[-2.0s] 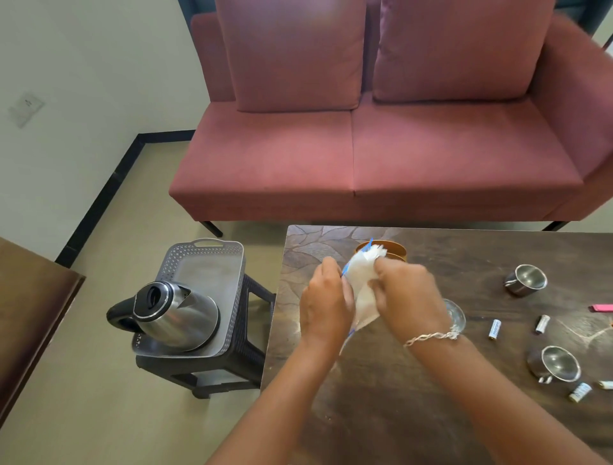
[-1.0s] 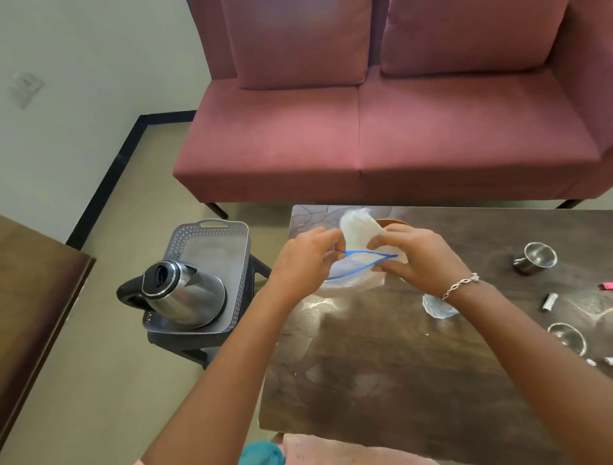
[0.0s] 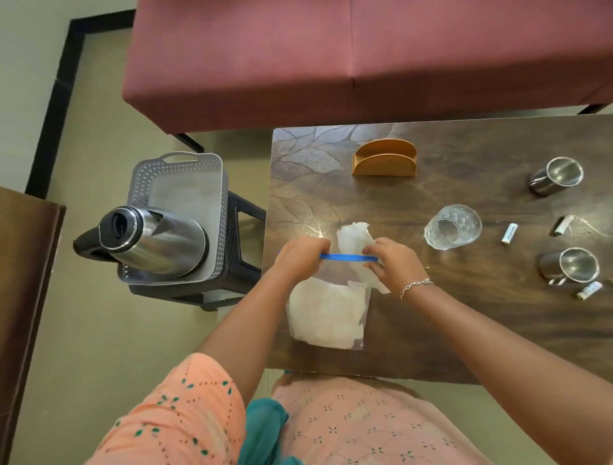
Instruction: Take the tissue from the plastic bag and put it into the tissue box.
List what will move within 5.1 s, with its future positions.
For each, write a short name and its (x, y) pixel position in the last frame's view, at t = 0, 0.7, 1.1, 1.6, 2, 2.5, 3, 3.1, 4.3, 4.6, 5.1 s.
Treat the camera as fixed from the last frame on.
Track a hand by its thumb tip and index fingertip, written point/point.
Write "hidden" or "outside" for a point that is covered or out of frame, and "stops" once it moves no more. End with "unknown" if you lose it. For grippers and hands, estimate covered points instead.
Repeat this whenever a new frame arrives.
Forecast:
white tissue: (358, 251) (380, 243) (364, 196) (357, 182) (371, 174) (373, 173) (388, 156) (389, 159) (398, 183) (392, 166) (407, 117)
left hand: (311, 255)/(322, 255) (353, 249)/(364, 219) (340, 188)/(350, 171) (326, 187)/(330, 154) (304, 182)/(306, 157) (304, 172)/(310, 154) (324, 132)/(320, 126) (329, 126)/(329, 121) (350, 173)/(356, 168) (386, 163)/(380, 144) (386, 117)/(386, 116)
right hand: (366, 260)/(364, 249) (395, 217)/(383, 223) (422, 199)/(405, 170) (427, 148)/(425, 157) (442, 147)/(452, 129) (439, 155)/(441, 138) (448, 171)/(450, 152) (449, 170)/(436, 162) (400, 159)/(410, 166) (403, 141)/(400, 138) (423, 108)/(423, 103)

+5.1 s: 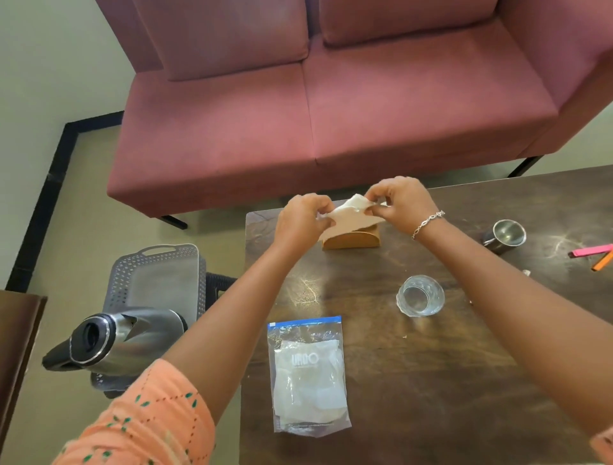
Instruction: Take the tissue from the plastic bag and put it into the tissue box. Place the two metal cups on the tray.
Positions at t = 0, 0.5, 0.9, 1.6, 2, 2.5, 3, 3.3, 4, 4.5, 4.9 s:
white tissue: (351, 216) (353, 220) (351, 229) (348, 234) (348, 289) (357, 306) (354, 306) (354, 304) stops
orange-brown tissue holder: (351, 238) (351, 238) (351, 238) (344, 236) (345, 286) (355, 305) (354, 308) (353, 309) (359, 309) stops
left hand: (332, 217)/(331, 216) (332, 213)/(337, 214) (331, 223)/(335, 222) (337, 242)/(338, 224) (338, 295)/(339, 276) (345, 310)/(347, 290) (344, 311)/(346, 291) (348, 319)/(341, 281) (387, 328)/(366, 289) (509, 302)/(482, 270) (505, 281)/(487, 264)
right hand: (363, 207)/(363, 202) (368, 218)/(367, 216) (365, 231)/(361, 228) (361, 239)/(353, 224) (365, 296)/(357, 278) (374, 322)/(366, 298) (373, 310)/(364, 291) (372, 322)/(367, 288) (467, 329)/(476, 297) (597, 335)/(607, 320) (522, 340)/(526, 340)

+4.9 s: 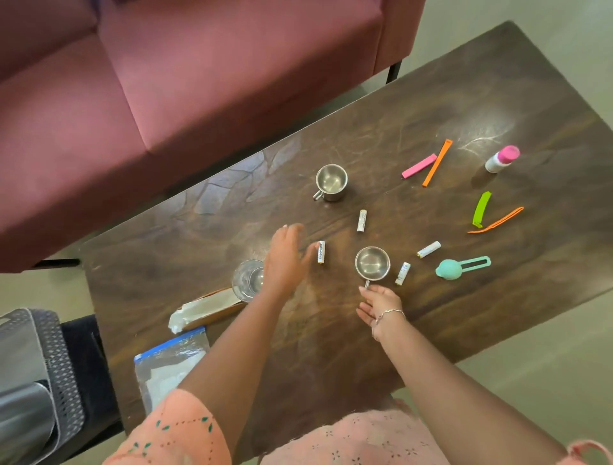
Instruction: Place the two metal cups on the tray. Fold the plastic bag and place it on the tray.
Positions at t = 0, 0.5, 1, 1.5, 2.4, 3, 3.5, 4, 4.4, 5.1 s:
steel cup with handle: (331, 182) (332, 181) (332, 178) (227, 251) outside outside outside outside outside outside
steel cup with handle: (372, 264) (369, 257) (380, 248) (309, 261) (26, 396) outside outside outside (2, 341) (1, 342)
left hand: (316, 241)/(302, 227) (315, 187)/(309, 186) (320, 195)/(327, 203) (217, 281)/(222, 294) outside outside outside outside outside outside
right hand: (357, 288)/(365, 285) (369, 279)/(368, 281) (383, 271)/(382, 272) (302, 294)/(300, 297) (22, 437)/(24, 431) outside outside (0, 361)/outside (11, 361)/(2, 360) outside/(3, 348)

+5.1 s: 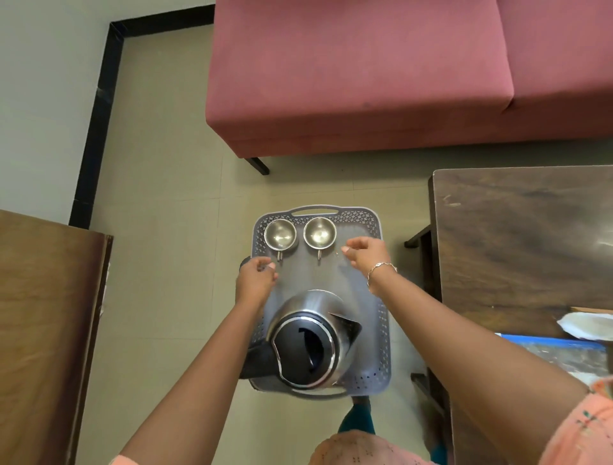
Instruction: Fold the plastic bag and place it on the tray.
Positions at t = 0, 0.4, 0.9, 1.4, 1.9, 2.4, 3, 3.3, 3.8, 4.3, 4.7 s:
clear zip bag with blue seal: (567, 359) (567, 359) (567, 359) (550, 415) (571, 419) (573, 420) outside outside outside outside outside
left hand: (270, 263)/(270, 260) (372, 298)/(366, 274) (508, 367)/(502, 353) (515, 359)/(494, 357) (516, 364)/(516, 365) (548, 357)/(545, 358) outside outside outside outside unknown
right hand: (344, 250)/(346, 246) (464, 307)/(460, 291) outside (603, 404)/(593, 373) (607, 409)/(599, 375) (581, 419)/(571, 384) outside outside outside outside outside

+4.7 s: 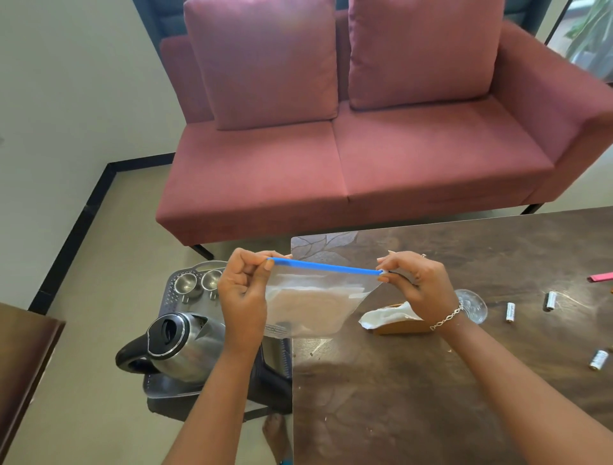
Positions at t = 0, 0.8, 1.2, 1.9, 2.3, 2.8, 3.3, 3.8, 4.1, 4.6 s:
clear zip bag with blue seal: (314, 299) (336, 293) (326, 296) (342, 320) (344, 301) (330, 291) (332, 305) (312, 297) (271, 280) (196, 254)
left hand: (273, 259)/(272, 265) (299, 279)/(293, 263) (295, 276)/(288, 264) (278, 292)/(292, 293) (307, 284)/(310, 273) (304, 282)/(298, 262) (303, 284)/(296, 268) (282, 278)/(276, 268) (245, 264)/(239, 258) (166, 260)/(163, 253)
right hand: (380, 270)/(381, 267) (372, 253)/(377, 254) (359, 260)/(363, 258) (379, 257)/(377, 267) (382, 252)/(375, 256) (361, 273)/(350, 252) (343, 275)/(350, 250) (330, 268)/(333, 249) (302, 262)/(305, 243) (231, 254)/(231, 249)

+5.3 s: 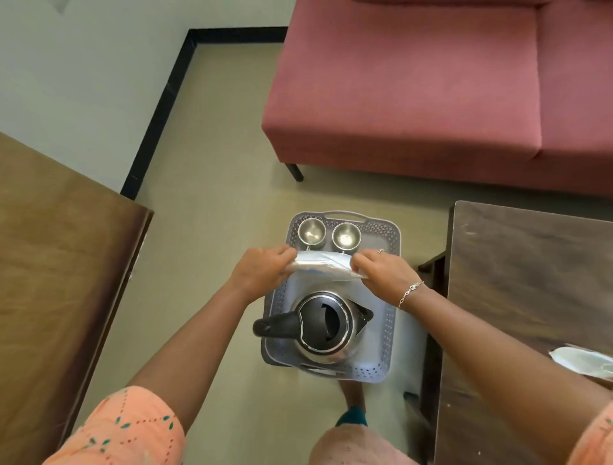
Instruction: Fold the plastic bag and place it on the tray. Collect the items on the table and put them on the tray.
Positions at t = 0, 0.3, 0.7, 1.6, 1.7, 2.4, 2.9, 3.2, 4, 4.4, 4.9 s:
left hand: (286, 276)/(284, 264) (267, 290)/(280, 277) (275, 279)/(296, 262) (275, 280)/(302, 252) (279, 281)/(299, 254) (488, 349)/(430, 300) outside outside outside outside outside
right hand: (370, 282)/(360, 273) (363, 280)/(345, 275) (348, 280)/(334, 269) (368, 280)/(340, 255) (371, 278)/(350, 250) (505, 357)/(511, 313) outside outside outside outside outside

